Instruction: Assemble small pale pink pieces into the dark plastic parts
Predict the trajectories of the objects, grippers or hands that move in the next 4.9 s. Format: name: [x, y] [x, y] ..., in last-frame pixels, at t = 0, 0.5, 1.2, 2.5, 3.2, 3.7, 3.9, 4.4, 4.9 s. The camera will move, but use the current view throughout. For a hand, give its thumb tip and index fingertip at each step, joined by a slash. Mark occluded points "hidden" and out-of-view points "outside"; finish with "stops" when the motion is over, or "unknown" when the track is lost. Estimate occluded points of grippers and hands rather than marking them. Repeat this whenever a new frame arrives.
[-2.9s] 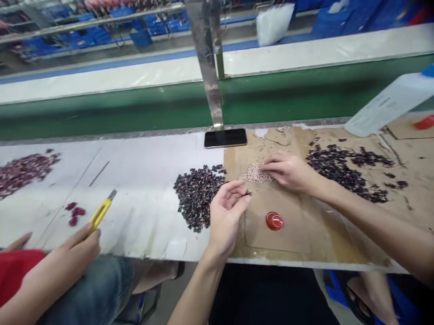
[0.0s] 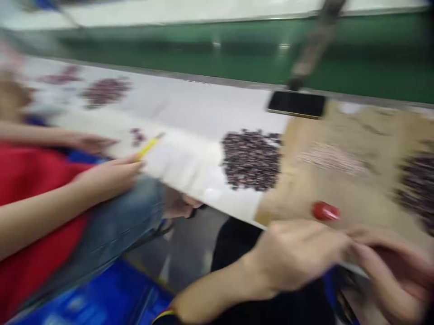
small dark plastic part: hidden [299, 205] [299, 206] [346, 226] [356, 225] [373, 233] hidden hidden hidden
small pale pink piece: hidden [340, 218] [339, 220] [353, 229] [362, 227] hidden hidden hidden hidden
left hand: [341, 240]/[346, 238] [295, 211]/[303, 205] [293, 210]/[303, 204] [348, 228]/[353, 226] [364, 225]/[359, 226] [406, 242]/[375, 234] [295, 172]/[295, 153] [259, 152]/[264, 157] [254, 151]/[263, 150]
right hand: [333, 235]/[336, 222] [349, 225]/[347, 221] [348, 224]/[345, 220] [354, 232]/[355, 231] [355, 232]/[377, 217] [360, 240]/[381, 239] unknown

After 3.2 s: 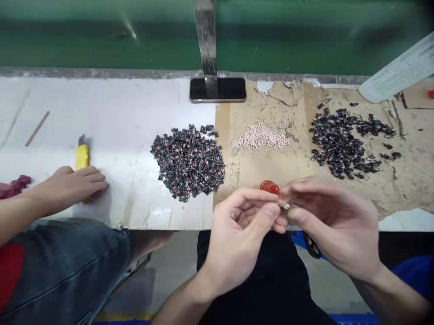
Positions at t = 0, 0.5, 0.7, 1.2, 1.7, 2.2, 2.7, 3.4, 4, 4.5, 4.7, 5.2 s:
small dark plastic part: [281, 207] [298, 205] hidden hidden hidden hidden hidden hidden hidden hidden hidden hidden
small dark plastic part: hidden hidden hidden hidden [196, 152] [222, 165] hidden hidden hidden hidden [247, 194] [239, 191]
small pale pink piece: hidden hidden hidden hidden hidden [274, 140] [274, 144] [294, 175] [287, 190] [292, 203] [291, 197] [278, 194]
left hand: [286, 204]/[283, 207] [313, 213]/[299, 206] [227, 167]/[221, 146] [195, 154]/[204, 156] [189, 155]/[200, 150] [220, 166]/[229, 159] [267, 170]/[277, 165] [284, 182]/[292, 181] [276, 192]/[288, 196] [281, 203]/[289, 207] [249, 198]/[255, 189] [237, 198]/[241, 189]
right hand: [285, 211]/[292, 194] [295, 212]/[305, 208] unknown

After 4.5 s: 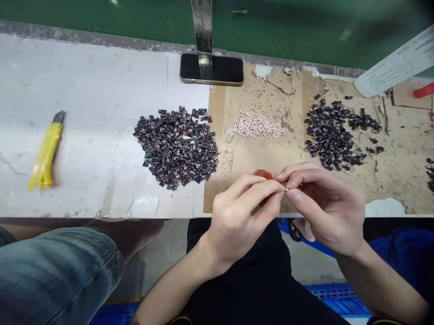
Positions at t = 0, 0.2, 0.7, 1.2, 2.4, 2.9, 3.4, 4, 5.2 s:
small dark plastic part: hidden [241, 181] [232, 178] [272, 186] [278, 194] [296, 175] [313, 135] hidden hidden
small pale pink piece: [287, 190] [285, 185] [271, 182] [289, 187] [282, 189] hidden hidden hidden hidden
left hand: [275, 190]/[284, 193] [242, 185]/[250, 176] [230, 185]/[235, 175] [272, 188]/[275, 181] [278, 187]/[274, 179] [311, 182]/[287, 166] [191, 134]/[200, 134] [192, 141]/[194, 139] [275, 158]/[287, 154]
right hand: [288, 188]/[287, 193] [287, 185]/[287, 187] [275, 184]/[273, 183] [288, 187]/[290, 189] [274, 198]/[289, 185] [288, 173]/[284, 182] [316, 139]/[314, 141] [257, 124]/[248, 131] [275, 162]/[285, 145]

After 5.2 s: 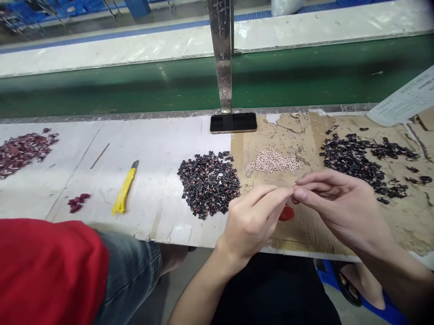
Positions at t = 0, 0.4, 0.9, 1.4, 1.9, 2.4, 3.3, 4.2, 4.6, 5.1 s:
small dark plastic part: hidden hidden hidden hidden [254, 204] [301, 220] [299, 223] [297, 226] [315, 188] hidden
small pale pink piece: hidden hidden [294, 212] [295, 216] [293, 216] [311, 220] [305, 223] [300, 222] hidden hidden
left hand: [286, 196]/[296, 194] [283, 200]/[289, 199] [291, 214]/[290, 215] [254, 209]/[265, 200] [253, 209]/[261, 201] [300, 227]/[298, 215] [299, 228]/[299, 220] [296, 223]/[290, 215] [252, 178]/[248, 161] [218, 166]/[225, 168]
right hand: [287, 199]/[295, 184] [289, 202]/[289, 197] [294, 213]/[295, 216] [301, 218]/[300, 218] [299, 218]/[297, 217] [309, 219]/[311, 226] [302, 221]/[307, 230] [297, 230]/[304, 220] [322, 192]/[321, 188] [316, 163]/[311, 160]

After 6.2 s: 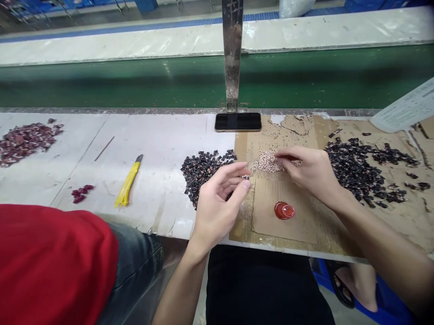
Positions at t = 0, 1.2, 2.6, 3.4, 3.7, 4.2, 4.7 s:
small dark plastic part: [246, 178] hidden [270, 208] [292, 217] [293, 219] stops
small pale pink piece: hidden [296, 200] [294, 217] [312, 218] [302, 219] [298, 220] [296, 222]
left hand: [249, 182]/[247, 167] [291, 202]/[297, 205] [266, 213]/[277, 203] [289, 220]/[291, 209] [291, 222]/[293, 212] [291, 224]/[293, 213] [290, 226]/[295, 214]
right hand: [281, 159]/[273, 159] [295, 203]/[297, 197] [299, 217]/[298, 217] [309, 217]/[310, 221] [302, 216]/[302, 221] [298, 220]/[300, 226] [297, 224]/[298, 227]

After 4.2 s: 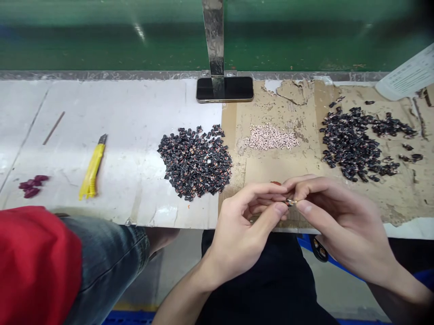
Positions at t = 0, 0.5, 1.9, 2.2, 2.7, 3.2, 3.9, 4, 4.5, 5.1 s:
small dark plastic part: [289, 203] [288, 205] [316, 170] [328, 150] hidden hidden hidden hidden hidden hidden
small dark plastic part: hidden hidden hidden hidden [209, 143] [212, 147] [260, 163] hidden hidden hidden
small pale pink piece: hidden hidden hidden hidden hidden hidden [303, 151] [308, 167] [296, 179] [299, 198]
left hand: [286, 207]/[289, 194] [285, 210]/[292, 197] [245, 167]/[245, 142] [212, 147]/[215, 148] [207, 143]/[210, 146] [214, 151]/[211, 147] [259, 168]/[264, 162] [289, 179]/[297, 168] [288, 184]/[297, 183] [291, 202]/[298, 205]
right hand: [295, 202]/[297, 210] [294, 206]/[294, 211] [316, 172]/[321, 165] [337, 146]/[332, 147] [276, 143]/[273, 137] [277, 139]/[267, 142] [300, 154]/[306, 142] [305, 170]/[312, 158] [297, 186]/[304, 174] [296, 196]/[296, 200]

